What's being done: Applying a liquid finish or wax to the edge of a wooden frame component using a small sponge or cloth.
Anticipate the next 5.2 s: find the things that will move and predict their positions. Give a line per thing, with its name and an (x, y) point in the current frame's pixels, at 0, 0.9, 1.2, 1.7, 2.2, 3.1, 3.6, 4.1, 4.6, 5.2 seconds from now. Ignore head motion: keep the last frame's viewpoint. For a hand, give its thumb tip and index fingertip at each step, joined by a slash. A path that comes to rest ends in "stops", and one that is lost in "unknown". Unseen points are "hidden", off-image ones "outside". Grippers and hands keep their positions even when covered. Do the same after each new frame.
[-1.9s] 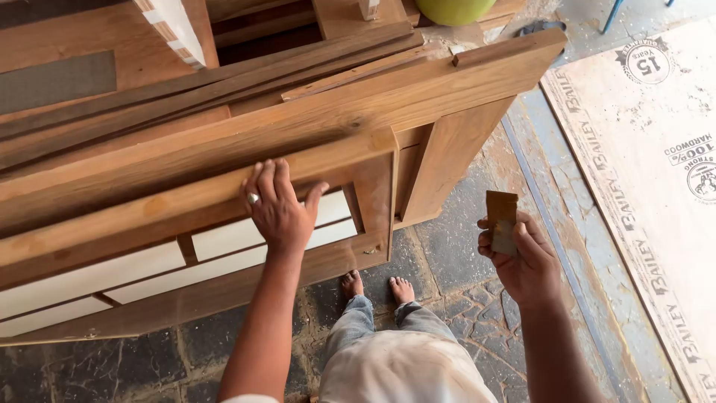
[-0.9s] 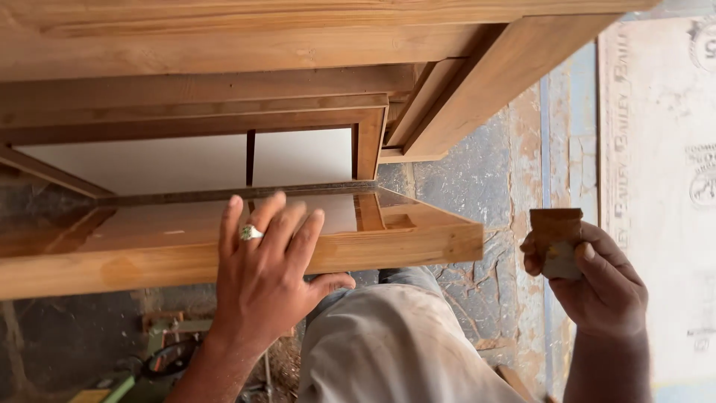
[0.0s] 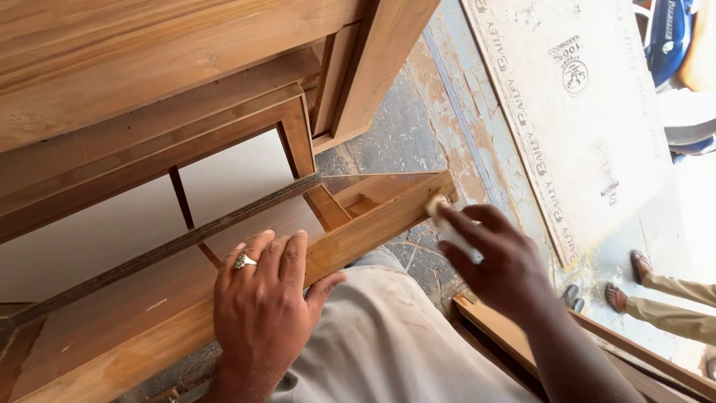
wooden door with white panels: (207, 285) (208, 305) (207, 311) (205, 313) (202, 322) (198, 313) (196, 310) (196, 314) (195, 308) (197, 307)
small flat putty scraper: (450, 224) (457, 205) (476, 218) (461, 220) (457, 181) (451, 222) (459, 207) (465, 180) (480, 169) (467, 190)
left hand: (346, 280)/(297, 233) (345, 286)/(299, 241) (348, 286)/(303, 242) (348, 288)/(301, 243) (348, 291)/(299, 240) (340, 280)/(282, 230) (339, 278)/(283, 230) (340, 283)/(282, 233) (337, 280)/(280, 228) (334, 274)/(278, 223)
right hand: (435, 247)/(434, 211) (474, 224)/(458, 216) (476, 236)/(456, 203) (460, 231)/(440, 200) (482, 194)/(448, 186) (443, 243)/(432, 201) (452, 229)/(442, 192) (477, 201)/(446, 179) (499, 185)/(464, 173) (477, 208)/(453, 185)

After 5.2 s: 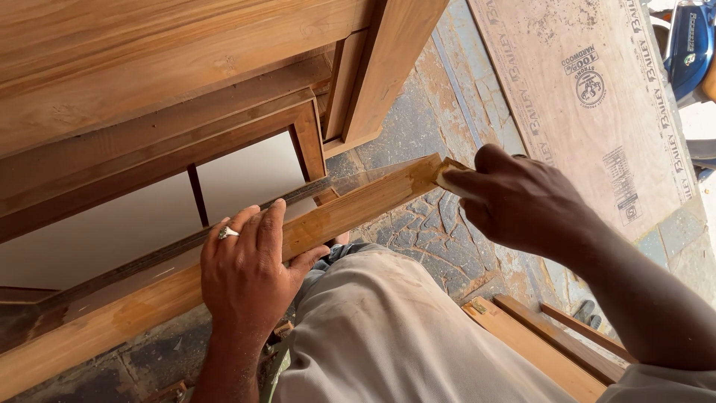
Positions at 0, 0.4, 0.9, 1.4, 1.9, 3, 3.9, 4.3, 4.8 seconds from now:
wooden door with white panels: (199, 274) (116, 316) (83, 301) (87, 294) (91, 299) (74, 321) outside outside outside
small flat putty scraper: (455, 179) (396, 229) (301, 255) (298, 238) (317, 259) (353, 218) (100, 346) (141, 351) (110, 319)
left hand: (328, 255)/(276, 203) (266, 288)/(204, 224) (205, 303)/(167, 241) (205, 310)/(171, 249) (208, 318)/(175, 258) (180, 327)/(138, 256) outside outside outside
right hand: (463, 196)/(442, 174) (421, 258)/(397, 225) (291, 280)/(292, 238) (327, 258)/(272, 247) (313, 281)/(305, 239) (371, 244)/(331, 226) (100, 381)/(102, 328) (132, 377)/(136, 332) (128, 335)/(87, 326)

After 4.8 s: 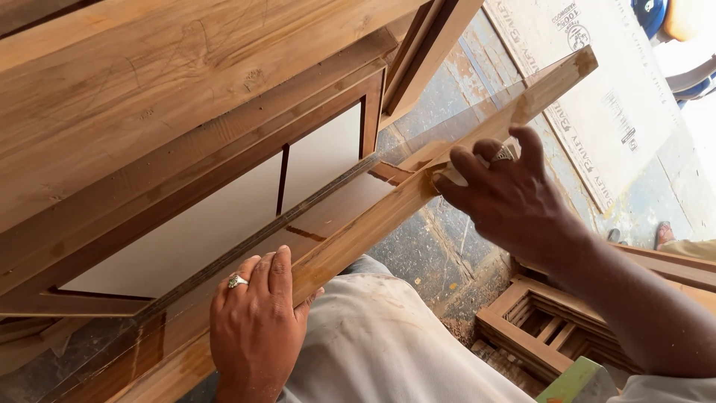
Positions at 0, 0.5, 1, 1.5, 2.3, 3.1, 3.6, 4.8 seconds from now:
wooden door with white panels: (319, 235) (314, 239) (312, 249) (241, 296) (238, 295) (366, 210) (317, 239) (216, 307)
small flat putty scraper: (451, 177) (441, 199) (460, 158) (454, 220) (357, 280) (360, 291) (362, 299) (289, 294)
left hand: (317, 298)/(281, 244) (321, 297)/(284, 245) (319, 300)/(282, 247) (269, 340)/(204, 285) (254, 351)/(207, 302) (241, 334)/(202, 293) (200, 376)/(156, 315) outside/(151, 333)
right hand: (466, 186)/(433, 187) (438, 220)/(428, 192) (476, 176)/(448, 171) (465, 240)/(449, 212) (368, 308)/(350, 273) (342, 312)/(351, 275) (365, 322)/(344, 288) (323, 304)/(264, 303)

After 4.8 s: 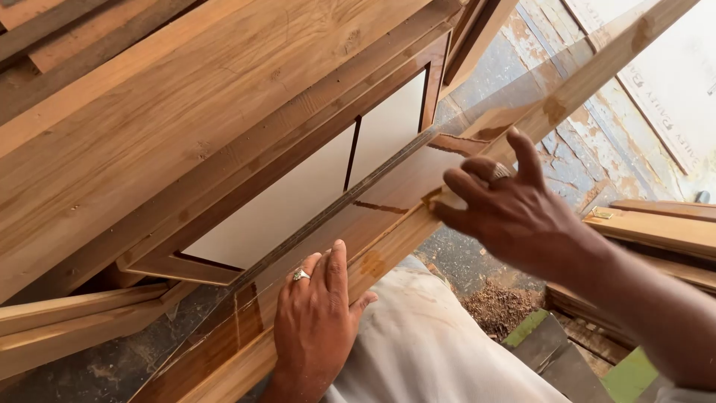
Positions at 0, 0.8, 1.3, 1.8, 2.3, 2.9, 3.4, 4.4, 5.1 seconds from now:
wooden door with white panels: (380, 218) (326, 254) (323, 250) (326, 263) (329, 265) (316, 271) (243, 332) (228, 329) (225, 340)
small flat putty scraper: (447, 201) (423, 267) (398, 260) (399, 252) (397, 287) (384, 222) (403, 261) (283, 343) (297, 376)
left hand: (376, 300)/(336, 237) (352, 323)/(302, 249) (348, 322)/(306, 259) (349, 325)/(308, 266) (352, 328)/(313, 268) (346, 332)/(295, 271) outside/(198, 335) outside/(172, 372) outside/(179, 377)
right hand: (478, 209)/(428, 210) (436, 294)/(417, 255) (420, 292)/(389, 260) (418, 268)/(387, 262) (390, 310)/(379, 265) (408, 231)/(372, 232) (410, 277)/(385, 249) (311, 362)/(250, 349) (284, 393)/(287, 347)

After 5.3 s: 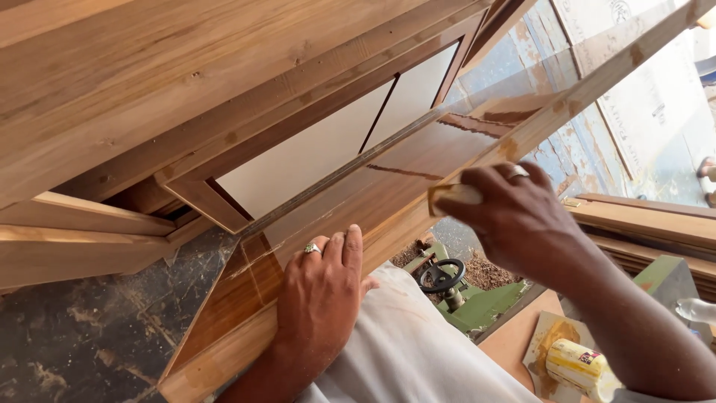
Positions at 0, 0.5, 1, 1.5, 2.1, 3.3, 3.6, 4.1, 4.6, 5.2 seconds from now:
wooden door with white panels: (397, 190) (410, 187) (425, 177) (421, 177) (416, 177) (356, 215) (330, 226) (338, 225) (332, 227) (339, 227)
small flat putty scraper: (452, 199) (525, 163) (527, 156) (516, 145) (490, 202) (465, 237) (426, 254) (348, 288) (356, 253) (331, 287)
left hand: (375, 286)/(353, 223) (373, 288)/(348, 224) (374, 281)/(349, 218) (372, 283)/(348, 218) (368, 279)/(345, 213) (322, 309)/(274, 243) (303, 329)/(252, 260) (298, 320)/(253, 259) (298, 321)/(254, 267) (281, 336)/(235, 276)
right hand: (477, 221)/(432, 205) (528, 179)/(513, 154) (525, 170)/(521, 141) (538, 161)/(494, 154) (488, 216)/(472, 186) (463, 255)/(455, 224) (436, 281)/(415, 244) (344, 313)/(330, 272) (381, 271)/(332, 260) (333, 313)/(319, 264)

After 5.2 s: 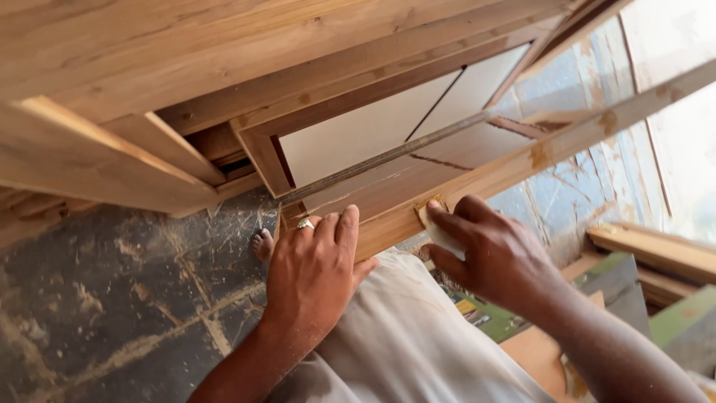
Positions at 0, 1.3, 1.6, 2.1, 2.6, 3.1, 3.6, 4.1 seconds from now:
wooden door with white panels: (453, 174) (367, 185) (361, 178) (364, 189) (355, 184) (347, 183) (354, 191) (362, 198)
small flat putty scraper: (439, 227) (341, 285) (305, 285) (319, 266) (292, 293) (294, 262) (327, 292) (311, 310)
left hand: (375, 268)/(347, 204) (305, 292)/(283, 243) (299, 289)/(282, 241) (303, 291)/(282, 243) (300, 287)/(280, 240) (302, 287)/(277, 241) (298, 285)/(275, 242) (302, 292)/(282, 247)
right hand: (438, 251)/(428, 205) (347, 311)/(343, 267) (300, 318)/(298, 277) (333, 296)/(300, 269) (273, 314)/(278, 263) (308, 291)/(266, 265) (327, 303)/(313, 267) (298, 333)/(303, 288)

